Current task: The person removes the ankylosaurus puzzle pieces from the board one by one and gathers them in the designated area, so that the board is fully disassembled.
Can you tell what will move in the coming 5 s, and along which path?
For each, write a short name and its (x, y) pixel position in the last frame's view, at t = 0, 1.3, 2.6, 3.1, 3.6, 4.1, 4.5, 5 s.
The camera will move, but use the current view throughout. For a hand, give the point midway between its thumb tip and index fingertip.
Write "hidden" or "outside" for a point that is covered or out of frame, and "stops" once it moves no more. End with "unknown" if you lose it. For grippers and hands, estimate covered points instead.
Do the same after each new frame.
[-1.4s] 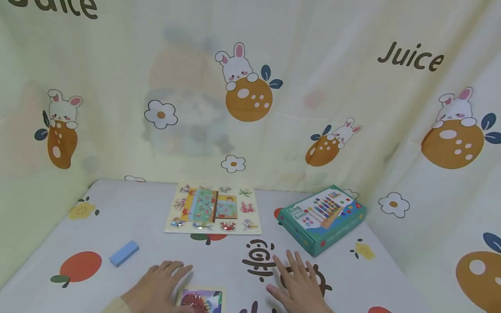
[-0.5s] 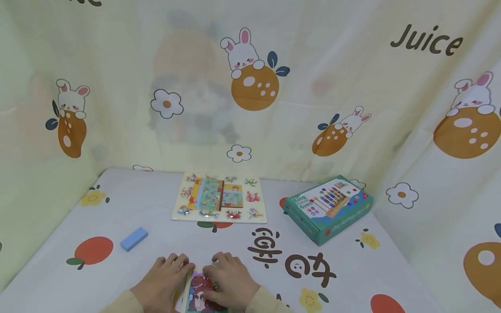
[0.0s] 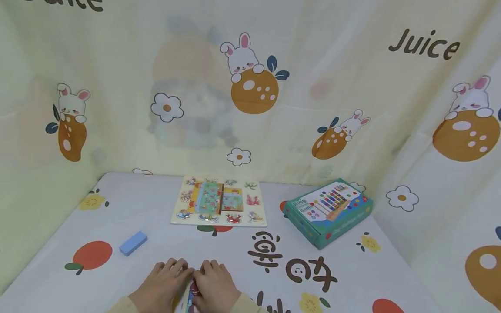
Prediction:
purple and red corner puzzle piece: (194, 285) (196, 284) (197, 285) (198, 285) (198, 286) (249, 257) stops
right hand: (203, 284) (206, 285) (204, 281) (205, 282) (206, 277) (255, 255) (257, 255) (230, 269)

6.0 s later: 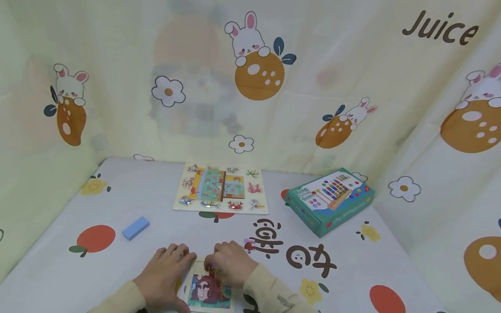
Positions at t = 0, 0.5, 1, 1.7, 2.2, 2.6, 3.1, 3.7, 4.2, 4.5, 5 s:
purple and brown edge puzzle piece: (212, 270) (216, 266) (264, 245) stops
purple, white and green corner puzzle piece: (226, 272) (226, 272) (226, 272) (226, 272) (226, 272) (225, 273) (224, 273) (225, 272) (255, 258) (284, 251) (286, 252)
right hand: (220, 271) (224, 263) (269, 244) (270, 242) (240, 264) (231, 275) (231, 274) (232, 271) (262, 257) (289, 248) (293, 246)

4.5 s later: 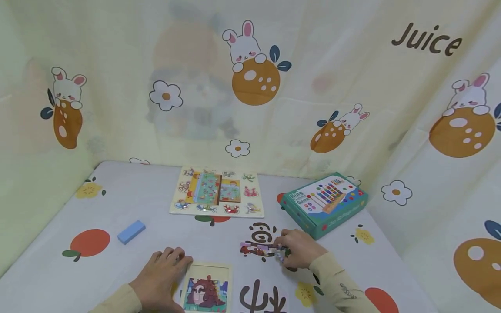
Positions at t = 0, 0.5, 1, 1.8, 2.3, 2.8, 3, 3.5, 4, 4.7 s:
blue edge puzzle piece with dinosaur face: (193, 286) (193, 286) (193, 286) (193, 285) (193, 285) (193, 286) (193, 285) (191, 285) (190, 286) (246, 266)
right hand: (285, 250) (288, 249) (288, 249) (200, 283) (206, 286) (205, 285) (206, 285) (206, 284) (204, 284) (253, 264)

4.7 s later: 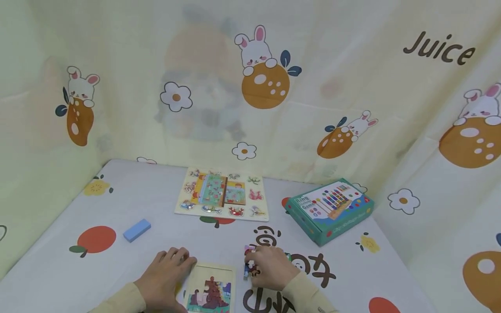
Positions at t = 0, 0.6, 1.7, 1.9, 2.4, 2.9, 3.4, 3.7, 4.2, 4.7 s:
dark brown center puzzle piece: (211, 286) (211, 286) (211, 286) (211, 287) (211, 287) (211, 286) (211, 287) (217, 279) (264, 274) (267, 275)
right hand: (257, 267) (256, 269) (218, 286) (217, 285) (218, 287) (218, 287) (219, 285) (225, 275) (268, 271) (273, 273)

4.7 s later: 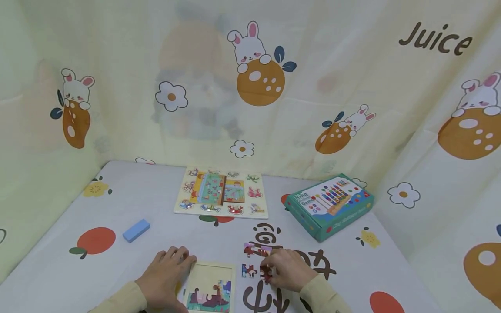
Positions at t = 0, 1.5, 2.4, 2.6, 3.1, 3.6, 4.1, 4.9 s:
blue and brown edge puzzle piece: (225, 287) (225, 287) (224, 288) (229, 276) (288, 274) stops
right hand: (272, 270) (228, 287) (232, 285) (239, 274) (293, 272) (291, 271) (270, 268) (204, 297)

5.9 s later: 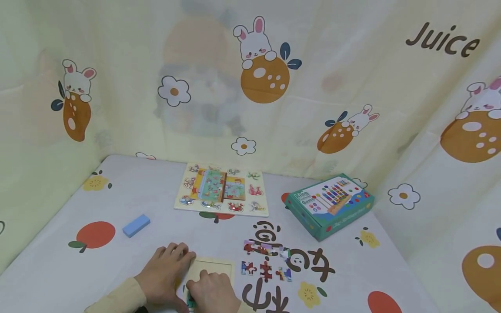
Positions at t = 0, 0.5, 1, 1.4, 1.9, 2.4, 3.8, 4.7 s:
green and pink corner puzzle piece: (191, 298) (210, 287) (250, 297) (247, 295) stops
brown and green edge puzzle piece: (208, 299) (208, 299) (208, 299) (208, 299) (208, 299) (204, 301) (206, 301) (267, 297)
right hand: (199, 295) (219, 284) (255, 294) (251, 291) (240, 294) (210, 301) (217, 294) (270, 295)

